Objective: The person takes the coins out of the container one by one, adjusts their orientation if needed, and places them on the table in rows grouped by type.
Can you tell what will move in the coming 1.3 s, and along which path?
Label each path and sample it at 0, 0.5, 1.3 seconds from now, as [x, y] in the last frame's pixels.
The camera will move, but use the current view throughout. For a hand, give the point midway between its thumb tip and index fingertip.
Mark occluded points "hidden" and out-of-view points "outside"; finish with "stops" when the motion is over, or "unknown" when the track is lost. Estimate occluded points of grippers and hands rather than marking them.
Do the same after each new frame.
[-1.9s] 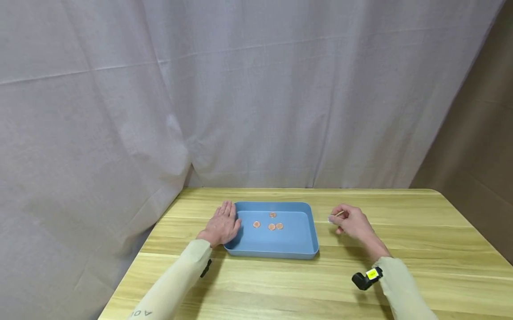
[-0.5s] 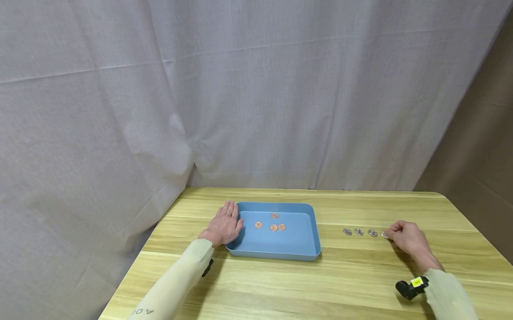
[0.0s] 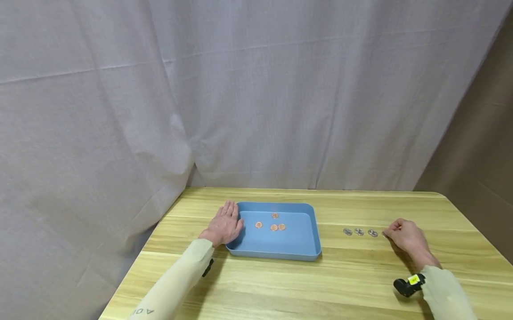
right hand: [394, 230] [377, 219] [338, 209]

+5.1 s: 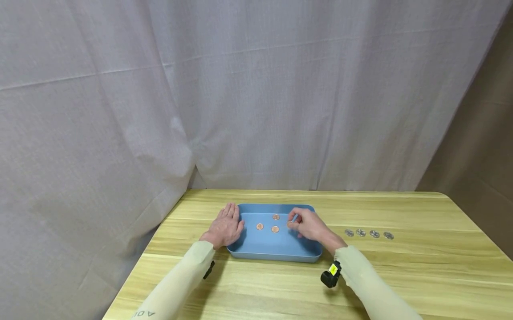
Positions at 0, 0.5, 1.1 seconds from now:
copper coin: [291, 224] [304, 219] hidden
right hand: [296, 223] [311, 217] unknown

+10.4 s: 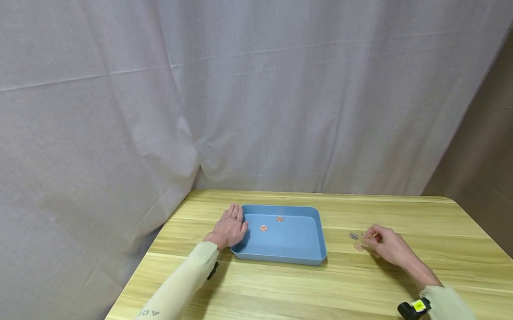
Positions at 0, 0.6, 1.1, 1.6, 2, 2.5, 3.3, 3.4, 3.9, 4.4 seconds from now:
copper coin: [361, 240] [370, 247] stops
right hand: [371, 240] [382, 247] [382, 245] [367, 230] [353, 222] [335, 217] [304, 217] [301, 217] [287, 219] [277, 226]

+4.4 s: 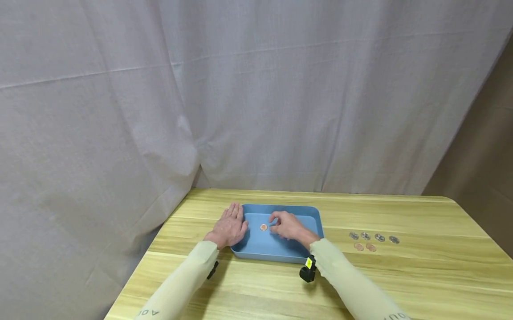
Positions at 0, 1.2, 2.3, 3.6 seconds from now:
copper coin: [263, 227] [263, 228] [272, 224] [306, 220]
right hand: [277, 226] [272, 228] [280, 224] [315, 220]

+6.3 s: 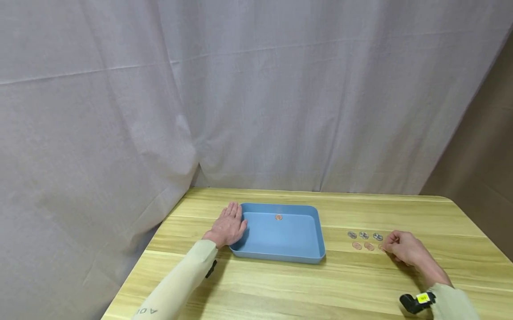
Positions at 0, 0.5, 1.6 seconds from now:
right hand: [393, 245] [388, 236] [346, 212]

